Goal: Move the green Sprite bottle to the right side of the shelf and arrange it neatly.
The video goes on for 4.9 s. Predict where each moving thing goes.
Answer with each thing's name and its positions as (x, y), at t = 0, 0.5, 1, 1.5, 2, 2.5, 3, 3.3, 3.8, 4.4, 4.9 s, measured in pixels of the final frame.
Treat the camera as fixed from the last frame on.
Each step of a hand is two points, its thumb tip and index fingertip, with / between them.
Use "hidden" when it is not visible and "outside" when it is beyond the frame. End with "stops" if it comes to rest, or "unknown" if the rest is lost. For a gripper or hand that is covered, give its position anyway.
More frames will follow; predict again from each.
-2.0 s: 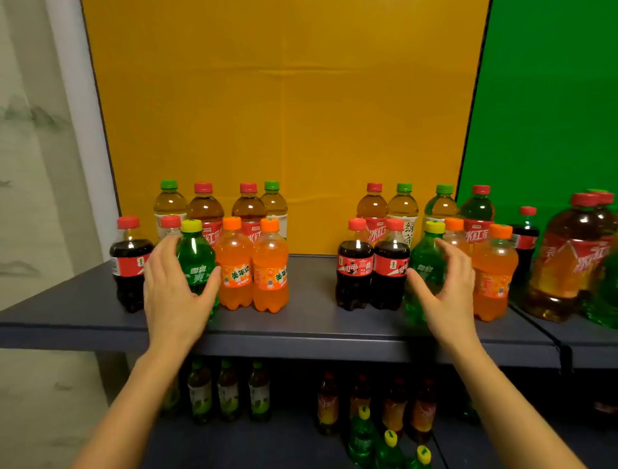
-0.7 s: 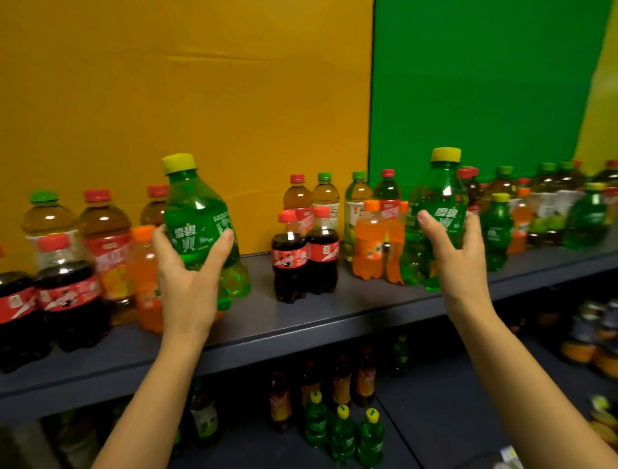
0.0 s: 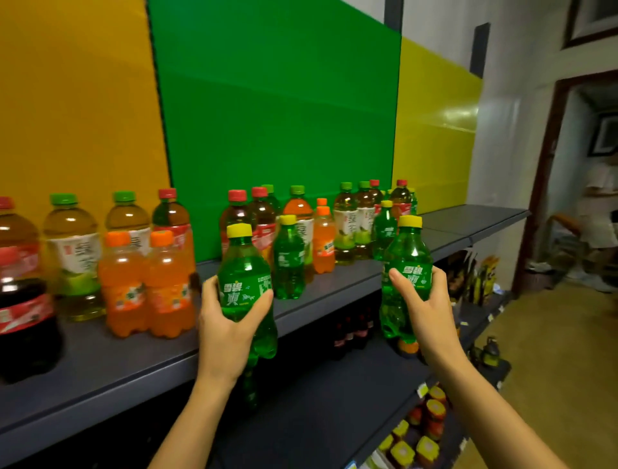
green Sprite bottle: (246, 293) (395, 257) (435, 223) (433, 213) (405, 211) (392, 216) stops
green Sprite bottle: (406, 278) (472, 246) (475, 223) (451, 208) (415, 209) (405, 213) stops
left hand: (277, 295)/(245, 271) (410, 256)/(392, 239) (448, 224)/(432, 210) (445, 214)/(427, 203) (415, 209)/(397, 201) (402, 222)/(386, 210) (403, 222)/(385, 212) (413, 220)/(399, 211) (408, 237)/(412, 237) (326, 260)/(294, 253) (318, 262)/(294, 256)
right hand: (394, 271)/(409, 259) (464, 241)/(473, 232) (468, 220)/(472, 213) (453, 205)/(443, 201) (416, 210)/(411, 200) (407, 222)/(404, 206) (403, 222)/(401, 207) (418, 210)/(417, 199) (422, 222)/(419, 210) (378, 246)/(381, 222) (381, 243)/(381, 223)

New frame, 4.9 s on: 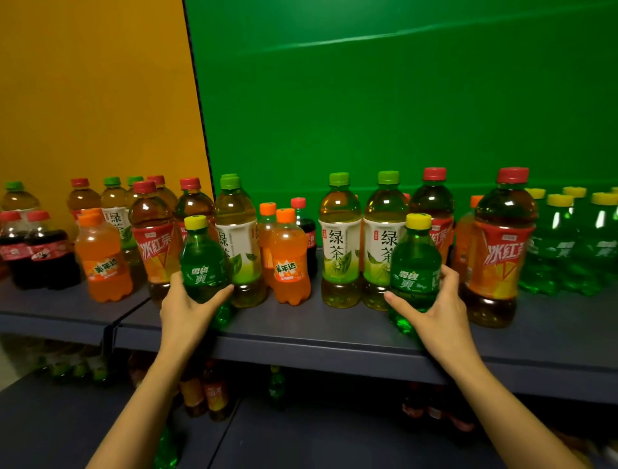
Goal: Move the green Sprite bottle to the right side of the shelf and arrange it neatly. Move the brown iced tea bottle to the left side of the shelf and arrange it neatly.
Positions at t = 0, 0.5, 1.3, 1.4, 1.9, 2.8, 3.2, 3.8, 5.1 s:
green Sprite bottle: (205, 272) (375, 226) outside outside outside outside outside outside outside
green Sprite bottle: (415, 274) (535, 249) outside outside outside outside outside outside hidden
red-label iced tea bottle: (432, 232) (432, 232) (432, 232) (432, 232) (432, 232) (432, 232) (432, 232) (432, 232) (448, 235)
red-label iced tea bottle: (499, 248) (499, 248) (499, 248) (499, 248) (499, 248) (499, 248) (499, 248) (499, 248) (580, 247)
left hand: (233, 286)/(201, 268) (401, 266)/(350, 224) outside outside outside outside outside (532, 278)/(515, 277) (474, 260)/(423, 234)
right hand: (383, 295)/(423, 258) (491, 279)/(530, 231) outside outside outside outside outside outside (538, 269)/(568, 237)

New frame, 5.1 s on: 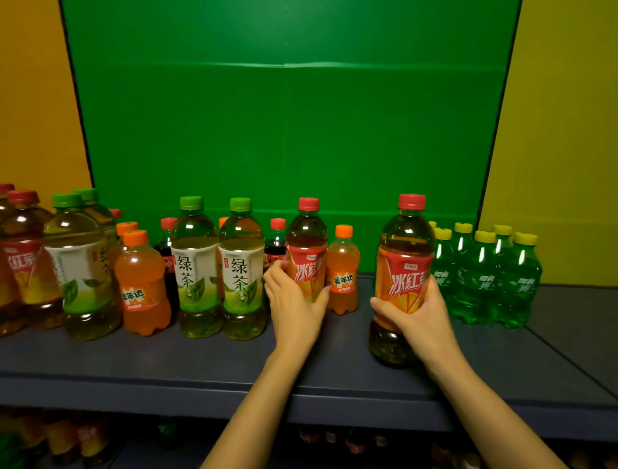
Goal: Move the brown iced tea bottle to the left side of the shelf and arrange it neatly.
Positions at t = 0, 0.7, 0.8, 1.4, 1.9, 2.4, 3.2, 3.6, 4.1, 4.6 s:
red-label iced tea bottle: (307, 263) (200, 312) (113, 332) hidden outside outside outside outside outside outside
red-label iced tea bottle: (403, 279) (324, 281) (282, 284) outside outside outside outside outside outside outside
left hand: (328, 289)/(284, 262) (244, 330)/(193, 295) (171, 349)/(112, 320) unknown
right hand: (367, 300)/(395, 269) (288, 301)/(311, 267) (242, 311)/(267, 269) outside outside outside outside outside outside outside

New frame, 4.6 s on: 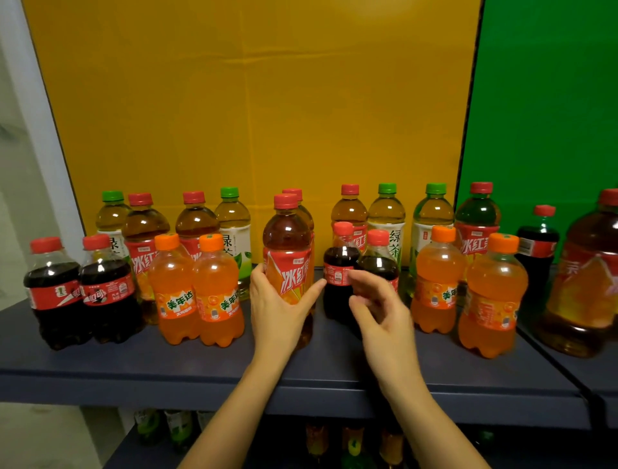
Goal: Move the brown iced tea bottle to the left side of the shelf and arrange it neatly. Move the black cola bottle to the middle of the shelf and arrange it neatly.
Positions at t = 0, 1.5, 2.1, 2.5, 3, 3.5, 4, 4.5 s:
small cola bottle: (341, 272) (356, 278) (609, 277) outside outside outside stops
small cola bottle: (377, 276) (527, 306) outside outside outside outside outside outside
left hand: (324, 283)/(271, 258) (390, 284)/(349, 263) outside outside outside outside outside outside/(552, 245)
right hand: (348, 294)/(345, 266) (492, 325)/(504, 274) outside outside outside outside outside outside

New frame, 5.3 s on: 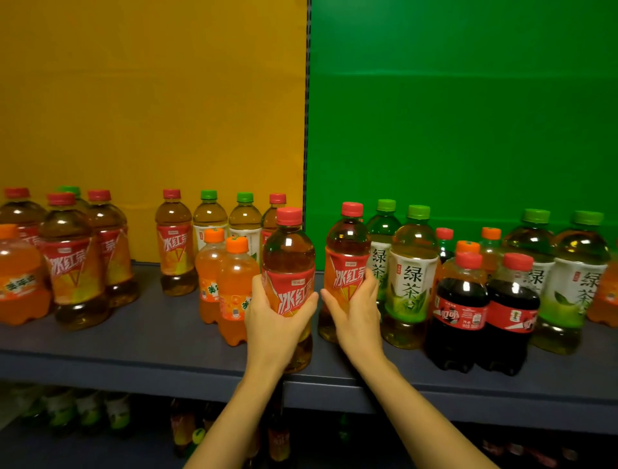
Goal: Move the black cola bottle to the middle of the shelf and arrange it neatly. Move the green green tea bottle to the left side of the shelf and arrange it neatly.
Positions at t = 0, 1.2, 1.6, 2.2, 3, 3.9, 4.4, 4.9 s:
red-label iced tea bottle: (289, 288) (248, 277) stops
red-label iced tea bottle: (348, 271) (273, 254) (273, 254) (273, 254) (273, 254) hidden hidden hidden
green tea bottle: (381, 256) (381, 256) (381, 256) (377, 260) (313, 290) outside outside outside
green tea bottle: (410, 278) (410, 278) (410, 278) (407, 276) (382, 291) outside outside outside
left hand: (318, 295)/(287, 272) (280, 285)/(223, 249) (356, 271)/(344, 245) (391, 265)/(383, 245) (345, 286)/(314, 248) outside outside outside
right hand: (322, 287)/(363, 260) (285, 269)/(301, 245) (393, 244)/(412, 220) (385, 257)/(426, 212) (339, 266)/(385, 204) outside outside outside

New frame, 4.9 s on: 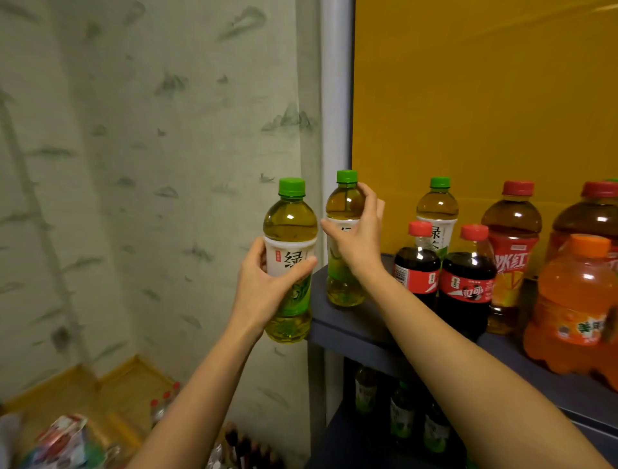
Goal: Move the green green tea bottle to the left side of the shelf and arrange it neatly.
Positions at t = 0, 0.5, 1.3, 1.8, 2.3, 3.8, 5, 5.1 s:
green tea bottle: (290, 260) (314, 249) (337, 240) (337, 240) (337, 240) hidden hidden hidden
green tea bottle: (346, 239) (351, 234) (356, 227) (356, 227) (356, 227) hidden hidden hidden
small cola bottle: (416, 276) (416, 276) (416, 276) (419, 279) (446, 278) hidden hidden hidden
small cola bottle: (466, 284) (466, 284) (466, 284) (464, 286) (531, 298) hidden hidden hidden
left hand: (313, 261)/(295, 235) (337, 252)/(321, 230) (352, 245)/(326, 218) (437, 306)/(420, 267) (477, 309)/(459, 261) unknown
right hand: (323, 220)/(355, 183) (338, 210)/(376, 190) (454, 261)/(485, 238) (440, 273)/(488, 266) (517, 277)/(542, 275) unknown

